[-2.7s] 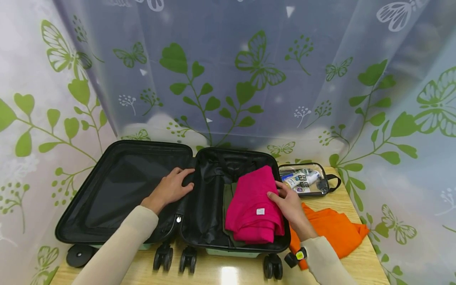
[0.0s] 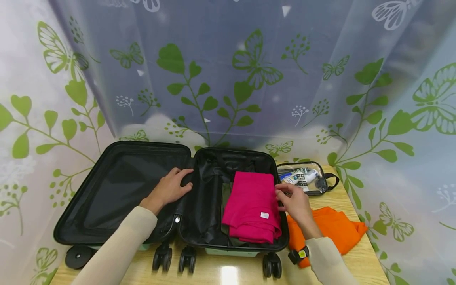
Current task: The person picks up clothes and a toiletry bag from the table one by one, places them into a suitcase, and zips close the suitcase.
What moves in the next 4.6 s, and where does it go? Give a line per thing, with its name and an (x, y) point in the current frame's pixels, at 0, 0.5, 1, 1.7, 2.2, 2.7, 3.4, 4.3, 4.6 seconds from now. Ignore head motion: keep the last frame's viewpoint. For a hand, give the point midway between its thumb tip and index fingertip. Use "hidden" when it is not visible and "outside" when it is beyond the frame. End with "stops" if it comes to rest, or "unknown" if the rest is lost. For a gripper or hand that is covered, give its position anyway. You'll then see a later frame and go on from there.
right hand: (273, 185) (279, 187) (288, 190) (299, 196) (309, 204) (315, 208) (320, 217) (325, 227) (330, 234)

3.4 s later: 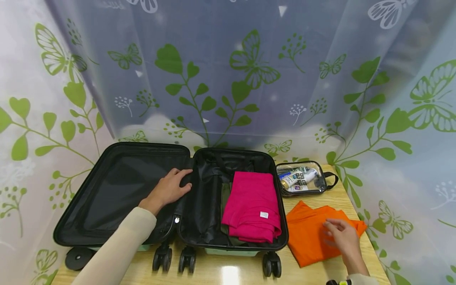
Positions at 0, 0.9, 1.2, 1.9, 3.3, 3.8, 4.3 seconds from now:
right hand: (319, 216) (324, 226) (329, 233) (343, 243) (335, 231) (333, 228) (333, 224)

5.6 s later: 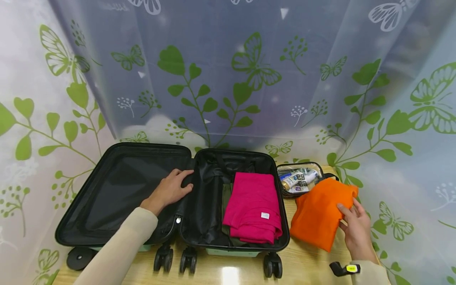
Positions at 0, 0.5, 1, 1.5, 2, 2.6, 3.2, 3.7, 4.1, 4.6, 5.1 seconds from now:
folded orange garment: (322, 213) (322, 205) (319, 199) (314, 192) (304, 186) (295, 180) (283, 179) (268, 183) (256, 187) (247, 191) (249, 201)
right hand: (338, 195) (338, 188) (334, 181) (329, 174) (319, 167) (309, 162) (299, 157) (281, 160) (269, 163) (259, 168) (260, 175)

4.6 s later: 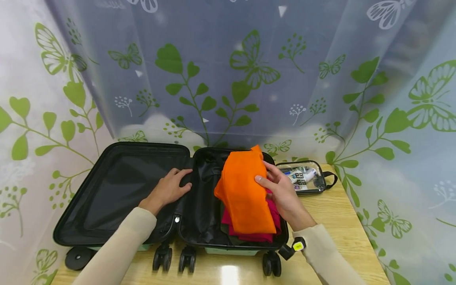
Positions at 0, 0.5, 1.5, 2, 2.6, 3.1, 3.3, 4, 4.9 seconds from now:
folded orange garment: (246, 190) (248, 200) (252, 206) stops
right hand: (258, 167) (259, 174) (267, 182) (267, 181) (267, 181) (258, 192) (257, 193) (263, 186) (288, 180)

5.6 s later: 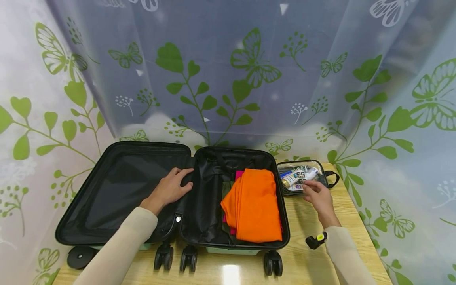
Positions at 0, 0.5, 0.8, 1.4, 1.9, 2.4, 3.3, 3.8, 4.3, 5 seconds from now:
clear toiletry bag with black trim: (302, 177) (302, 177) (302, 177) (302, 177) (302, 177) (302, 177) (302, 177) (303, 177) (309, 184) (311, 184)
right hand: (300, 182) (306, 186) (307, 187) (311, 190) (311, 191) (305, 189) (303, 186) (304, 189) (313, 192) (309, 186)

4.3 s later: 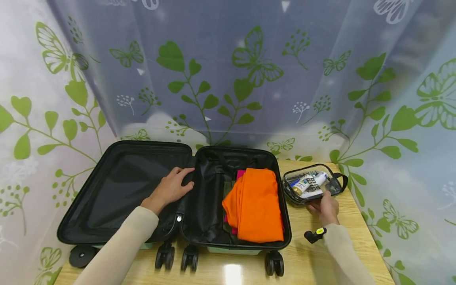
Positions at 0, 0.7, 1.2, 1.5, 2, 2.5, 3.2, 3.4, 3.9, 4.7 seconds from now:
clear toiletry bag with black trim: (311, 184) (313, 184) (315, 185) (316, 187) (321, 187) (320, 183) (311, 177) (304, 176) (290, 176) (268, 177)
right hand: (315, 192) (311, 186) (319, 189) (323, 190) (330, 188) (330, 183) (322, 173) (317, 173) (305, 172) (283, 171)

